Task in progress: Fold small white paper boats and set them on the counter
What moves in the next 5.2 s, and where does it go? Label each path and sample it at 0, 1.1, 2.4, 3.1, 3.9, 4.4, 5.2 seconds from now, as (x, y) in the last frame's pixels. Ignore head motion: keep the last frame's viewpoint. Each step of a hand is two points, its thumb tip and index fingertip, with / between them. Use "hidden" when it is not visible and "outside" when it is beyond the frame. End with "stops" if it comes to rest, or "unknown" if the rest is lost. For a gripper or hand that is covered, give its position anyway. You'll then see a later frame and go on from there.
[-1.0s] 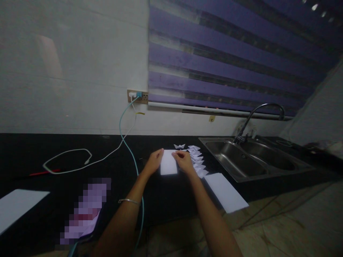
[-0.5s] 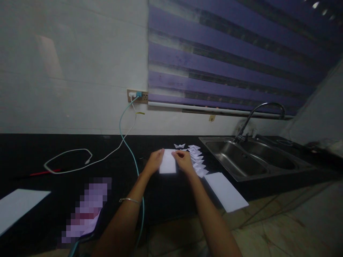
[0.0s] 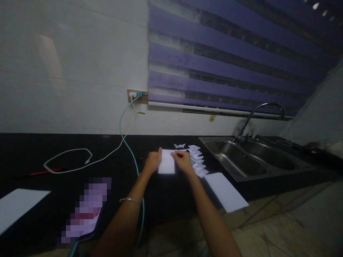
small folded white paper: (167, 161) (168, 157) (169, 157) (166, 153) (170, 157) (169, 161) (169, 161)
left hand: (162, 149)/(161, 162) (165, 150)/(164, 161) (167, 157)/(169, 160) (168, 155)/(167, 153) (171, 159)/(170, 157) (169, 154)/(169, 158) (165, 151)/(164, 157)
right hand: (172, 154)/(172, 158) (172, 153)/(171, 153) (176, 154)/(174, 147) (173, 155)/(173, 158) (173, 154)/(173, 154) (172, 155)/(171, 156) (172, 155)/(171, 158)

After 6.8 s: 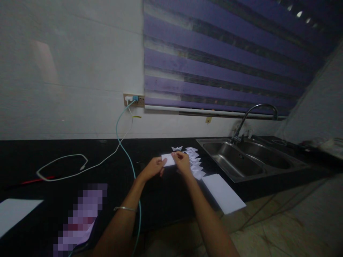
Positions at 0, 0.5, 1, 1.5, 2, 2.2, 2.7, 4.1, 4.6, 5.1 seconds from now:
small folded white paper: (168, 160) (165, 156) (160, 156) (163, 162) stops
left hand: (168, 159)/(165, 168) (160, 152)/(161, 158) (162, 155)/(162, 154) (165, 162)/(167, 157) (165, 160)/(167, 159) (165, 162)/(166, 159) (164, 157)/(166, 159) (162, 155)/(166, 159) (167, 161)/(167, 161) (166, 160)/(166, 159)
right hand: (172, 154)/(171, 157) (171, 155)/(170, 157) (167, 158)/(168, 149) (166, 160)/(164, 153) (168, 159)/(167, 157) (169, 159)/(167, 158) (170, 159)/(168, 155) (169, 159)/(168, 156) (171, 155)/(171, 160) (169, 159)/(169, 162)

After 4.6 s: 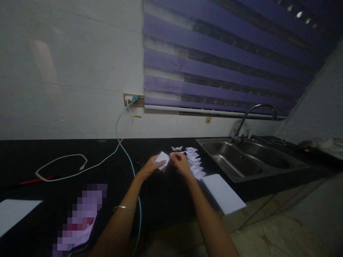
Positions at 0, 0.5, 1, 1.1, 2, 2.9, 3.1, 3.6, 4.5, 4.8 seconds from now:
small folded white paper: (162, 160) (163, 159) (162, 160) (162, 160) (164, 158) (166, 152) (165, 154) (163, 152) stops
left hand: (167, 161)/(167, 161) (167, 160)/(166, 159) (165, 160)/(163, 162) (164, 159)/(164, 161) (165, 156)/(165, 158) (164, 155)/(162, 148) (164, 155)/(164, 153) (164, 155)/(161, 155) (166, 155)/(164, 158) (165, 154)/(163, 164)
right hand: (171, 155)/(171, 160) (169, 159)/(169, 162) (168, 162)/(168, 167) (167, 163)/(167, 169) (166, 164)/(166, 170) (172, 154)/(169, 153) (169, 155)/(167, 154) stops

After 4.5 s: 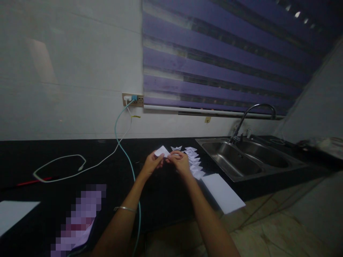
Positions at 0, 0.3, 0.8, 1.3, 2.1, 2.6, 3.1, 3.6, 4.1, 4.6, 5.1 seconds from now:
small folded white paper: (162, 152) (162, 153) (168, 148) (163, 151) (162, 152) (161, 154) (160, 153) (161, 152) (164, 151) stops
left hand: (165, 154)/(163, 158) (164, 154)/(162, 164) (158, 151)/(155, 161) (164, 155)/(161, 163) (163, 154)/(164, 165) (163, 154)/(163, 162) (165, 156)/(165, 161) (165, 156)/(164, 160) (163, 154)/(161, 152) (168, 157)/(165, 161) (168, 157)/(167, 159)
right hand: (169, 156)/(169, 155) (168, 156)/(168, 155) (174, 153)/(174, 151) (169, 155)/(169, 154) (168, 156)/(169, 155) (163, 161)/(162, 157) (165, 159)/(159, 161) (164, 159)/(159, 159) (167, 156)/(166, 164) (170, 154)/(172, 161) (171, 154)/(173, 145)

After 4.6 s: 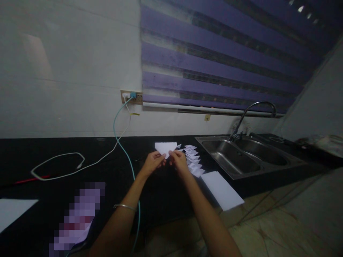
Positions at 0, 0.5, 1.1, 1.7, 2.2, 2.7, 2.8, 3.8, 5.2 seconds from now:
small folded white paper: (166, 148) (165, 150) (164, 150) (164, 151) (165, 149) (164, 152) (165, 152) (164, 153) (166, 158)
left hand: (167, 155)/(164, 159) (167, 155)/(167, 157) (166, 157)/(165, 160) (166, 158)/(167, 157) (165, 153)/(165, 155) (163, 153)/(158, 145) (163, 154)/(159, 145) (158, 155)/(159, 154) (168, 159)/(167, 160)
right hand: (170, 152)/(172, 159) (171, 152)/(173, 143) (171, 153)/(168, 147) (171, 154)/(168, 147) (171, 153)/(174, 150) (171, 153)/(171, 151) (171, 154)/(171, 152) stops

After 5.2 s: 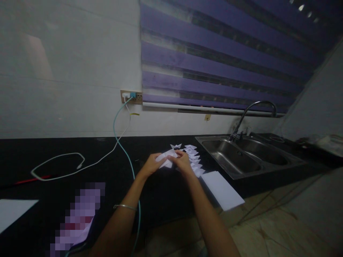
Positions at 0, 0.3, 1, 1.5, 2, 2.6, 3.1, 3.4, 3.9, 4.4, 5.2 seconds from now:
small folded white paper: (167, 158) (167, 158) (169, 156) (168, 155) (167, 153) (165, 152) (166, 151) (165, 149) (163, 154) (163, 157) (164, 153)
left hand: (168, 159)/(167, 160) (169, 161)/(168, 163) (165, 156)/(166, 161) (164, 155)/(165, 160) (163, 154)/(164, 154) (161, 151)/(162, 151) (161, 151)/(162, 151) (160, 150)/(161, 149) (160, 155)/(161, 153) (160, 157)/(162, 153) (162, 154)/(164, 151)
right hand: (168, 157)/(169, 154) (172, 153)/(171, 153) (174, 151)/(174, 155) (174, 151)/(175, 155) (173, 150)/(170, 153) (170, 153)/(168, 150) (169, 154)/(167, 149) (170, 154)/(167, 150) (167, 159)/(166, 154) (168, 160)/(164, 156) (171, 154)/(167, 152)

